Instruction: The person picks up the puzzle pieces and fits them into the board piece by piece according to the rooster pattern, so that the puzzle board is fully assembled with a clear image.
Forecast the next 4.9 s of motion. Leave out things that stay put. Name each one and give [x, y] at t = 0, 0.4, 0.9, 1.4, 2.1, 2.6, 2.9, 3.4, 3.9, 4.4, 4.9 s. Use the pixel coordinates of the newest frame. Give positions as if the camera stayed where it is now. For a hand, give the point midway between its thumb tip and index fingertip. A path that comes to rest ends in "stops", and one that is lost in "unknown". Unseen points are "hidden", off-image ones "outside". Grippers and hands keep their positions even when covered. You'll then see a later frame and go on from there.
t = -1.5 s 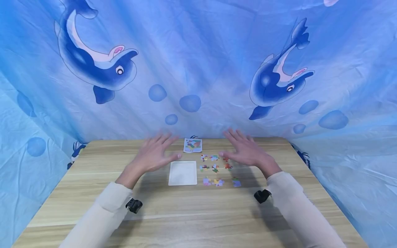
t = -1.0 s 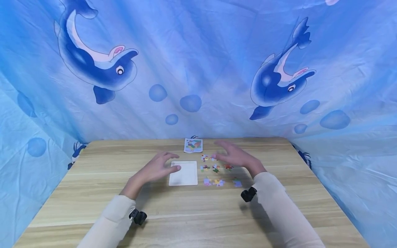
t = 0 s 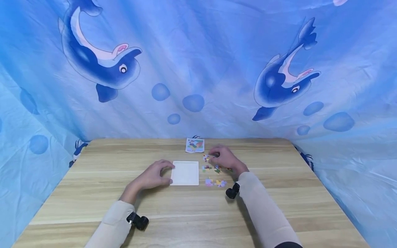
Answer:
white and purple rooster-head puzzle piece: [206, 158] [206, 158] [207, 159] [189, 166] [181, 166] stops
right hand: [205, 158] [205, 160] [205, 161] [188, 166] [178, 167] [177, 166] [177, 166] [193, 165] [216, 160] stops

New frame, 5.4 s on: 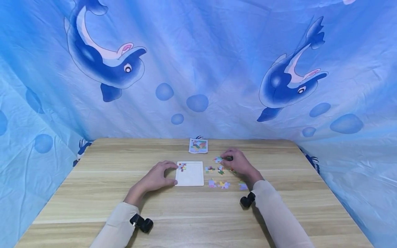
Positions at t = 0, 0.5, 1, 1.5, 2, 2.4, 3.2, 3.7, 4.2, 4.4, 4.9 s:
light blue puzzle piece: [218, 160] [212, 161] [199, 163] [190, 166] stops
right hand: [217, 161] [212, 162] [199, 163] [189, 166] [188, 167] [188, 167] [196, 164] [226, 158] [233, 160] stops

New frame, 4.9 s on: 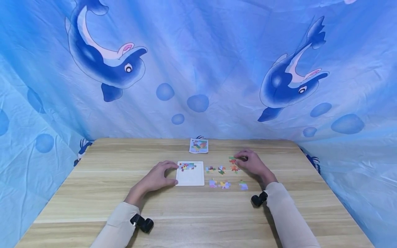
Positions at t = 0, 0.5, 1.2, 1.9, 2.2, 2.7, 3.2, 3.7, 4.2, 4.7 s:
green and red corner puzzle piece: [233, 160] [233, 160] [226, 161] [206, 164] [201, 164] [197, 165] stops
right hand: [232, 161] [233, 160] [226, 160] [204, 164] [200, 165] [197, 166] [196, 166] [197, 166] [207, 166] [208, 171]

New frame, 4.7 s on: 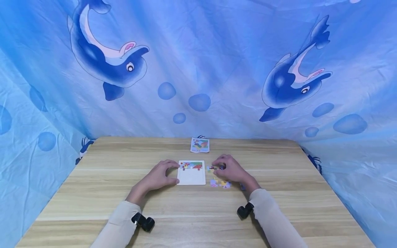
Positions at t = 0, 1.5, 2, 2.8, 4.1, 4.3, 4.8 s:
multicolored rooster-breast puzzle piece: [212, 168] [205, 168] [197, 169] [186, 172] stops
right hand: [209, 170] [204, 169] [196, 169] [185, 172] [182, 173] stops

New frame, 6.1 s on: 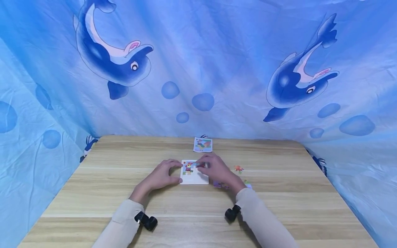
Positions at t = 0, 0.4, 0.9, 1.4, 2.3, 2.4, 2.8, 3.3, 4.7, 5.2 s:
green and blue rooster-wing puzzle piece: [225, 169] [225, 169] [225, 169] [226, 170] [216, 168] [212, 168] [200, 170] [195, 171] stops
right hand: [193, 168] [217, 166] [225, 172] [225, 172] [214, 170] [211, 170] [198, 173] [194, 173] stops

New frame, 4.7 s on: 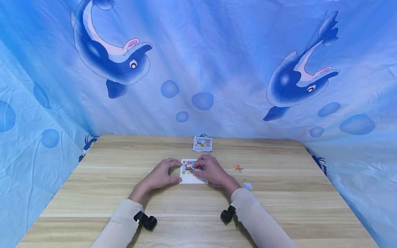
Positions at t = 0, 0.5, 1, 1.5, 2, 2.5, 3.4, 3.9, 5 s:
orange rooster-tail puzzle piece: [239, 168] [239, 168] [239, 168] [239, 168] [239, 168] [238, 168] [231, 166] [217, 164] [200, 169]
right hand: [189, 172] [191, 171] [220, 164] [237, 168] [237, 170] [238, 171] [231, 168] [216, 166] [199, 172]

